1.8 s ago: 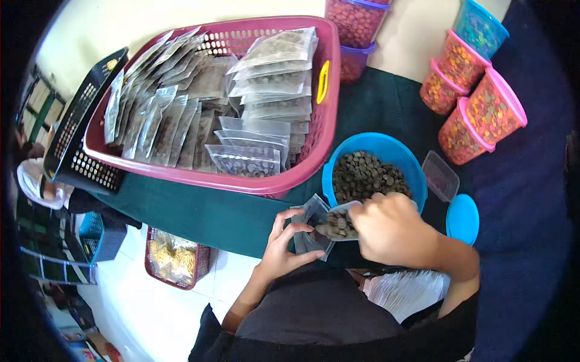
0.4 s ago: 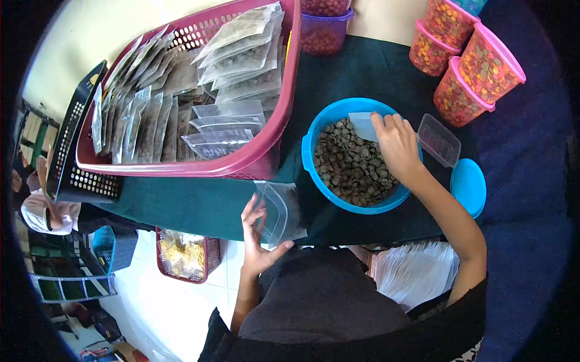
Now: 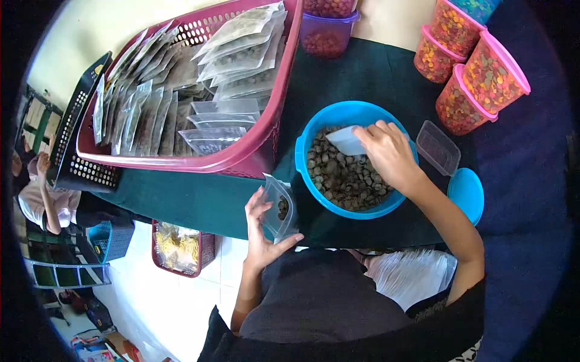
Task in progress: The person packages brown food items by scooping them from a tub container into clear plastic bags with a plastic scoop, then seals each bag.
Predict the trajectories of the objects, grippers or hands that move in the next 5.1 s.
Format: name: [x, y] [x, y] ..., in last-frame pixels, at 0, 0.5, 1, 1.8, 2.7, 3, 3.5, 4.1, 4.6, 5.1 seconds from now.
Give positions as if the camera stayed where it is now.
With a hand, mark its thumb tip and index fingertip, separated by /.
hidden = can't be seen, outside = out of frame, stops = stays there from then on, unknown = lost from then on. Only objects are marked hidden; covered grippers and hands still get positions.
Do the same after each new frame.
translucent plastic scoop: [350, 140] [351, 130] [337, 142] [345, 182] [338, 177] [313, 191] [279, 181] [383, 169] [382, 135] [354, 165]
clear zip bag of brown snacks: [280, 209] [283, 208] [287, 206] [292, 207] [288, 209] [283, 207] [278, 209] [261, 208] [253, 207] [250, 206]
left hand: [301, 238]/[268, 202] [305, 243]/[266, 201] [297, 251]/[279, 199] [296, 244]/[285, 200] [303, 245]/[275, 205] [302, 242]/[275, 201] [298, 245]/[281, 201] [268, 236]/[228, 201] [229, 223]/[222, 204] [243, 221]/[233, 205]
right hand: [373, 140]/[365, 130] [371, 140]/[363, 130] [352, 148]/[349, 139] [359, 182]/[362, 175] [351, 160]/[349, 162] [330, 172]/[329, 169] [298, 191]/[300, 180] [397, 168]/[398, 159] [395, 136]/[393, 126] [368, 164]/[361, 151]

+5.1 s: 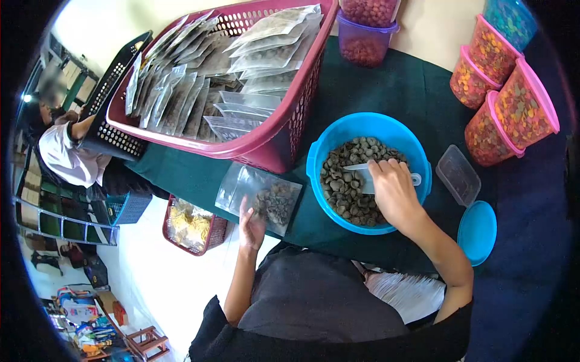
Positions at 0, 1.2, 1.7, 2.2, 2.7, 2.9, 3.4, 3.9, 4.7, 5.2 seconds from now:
translucent plastic scoop: [365, 177] [385, 148] [390, 122] [410, 140] [412, 159] [404, 152] [417, 88] [373, 164] stops
clear zip bag of brown snacks: [261, 198] [295, 228] [350, 209] [365, 213] [370, 222] [378, 220] [346, 203] [251, 203] [219, 241] [218, 252]
left hand: [250, 211]/[245, 194] [286, 245]/[287, 208] [346, 210]/[351, 181] [359, 220]/[369, 184] [357, 242]/[374, 197] [362, 243]/[376, 198] [334, 226]/[339, 190] [240, 225]/[248, 194] [209, 202]/[220, 204] [202, 208]/[205, 214]
right hand: [379, 178]/[375, 164] [396, 137]/[388, 134] [397, 97]/[385, 98] [409, 121]/[395, 122] [429, 137]/[415, 136] [426, 127]/[411, 125] [461, 63]/[455, 56] [384, 170]/[391, 159] [254, 221]/[248, 218] [245, 234]/[244, 233]

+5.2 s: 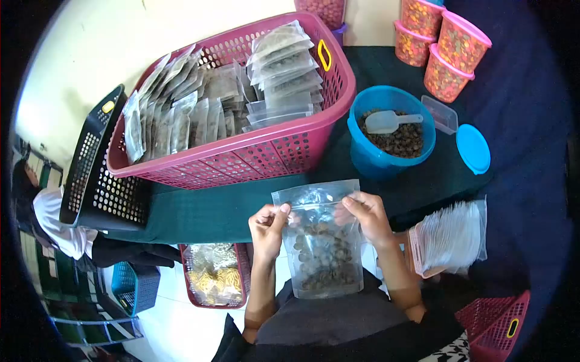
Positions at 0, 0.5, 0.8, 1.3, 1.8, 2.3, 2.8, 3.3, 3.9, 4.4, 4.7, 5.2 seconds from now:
clear zip bag of brown snacks: [322, 240] [348, 248] [362, 256] [361, 265] [316, 277] [248, 257] [232, 246] [227, 246] [316, 273] [340, 271] [314, 263] [199, 217]
left hand: [285, 207]/[288, 213] [322, 238]/[325, 237] [337, 252]/[340, 250] [351, 272]/[349, 269] [314, 275]/[311, 271] [247, 258]/[244, 252] [225, 247]/[221, 246] [209, 258]/[210, 257] [305, 286]/[301, 284] [322, 290]/[316, 288] [289, 287]/[284, 290] [219, 264]/[207, 234]
right hand: [345, 201]/[338, 206] [371, 217]/[363, 223] [369, 239]/[366, 241] [374, 258]/[370, 255] [326, 270]/[322, 264] [254, 254]/[257, 250] [258, 242]/[265, 238] [292, 223]/[291, 204] [341, 258]/[339, 256] [364, 251]/[362, 247] [341, 243]/[342, 241] [222, 255]/[209, 222]

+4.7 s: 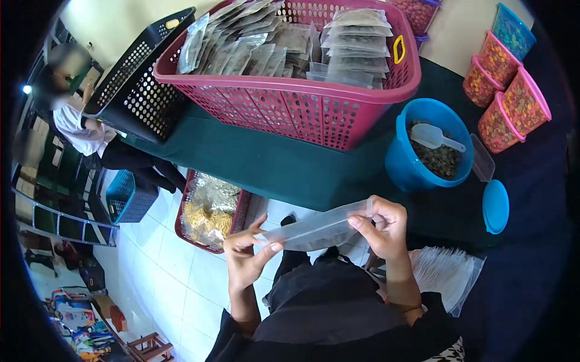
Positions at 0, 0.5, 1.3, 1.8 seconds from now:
clear zip bag of brown snacks: [315, 229] [225, 142] [283, 96] [262, 42]
left hand: [280, 242]/[273, 244] [224, 193]/[224, 162] [226, 113]/[249, 104] [231, 62]/[254, 50]
right hand: [350, 220]/[351, 219] [231, 183]/[233, 148] [262, 126]/[281, 115] [267, 46]/[287, 34]

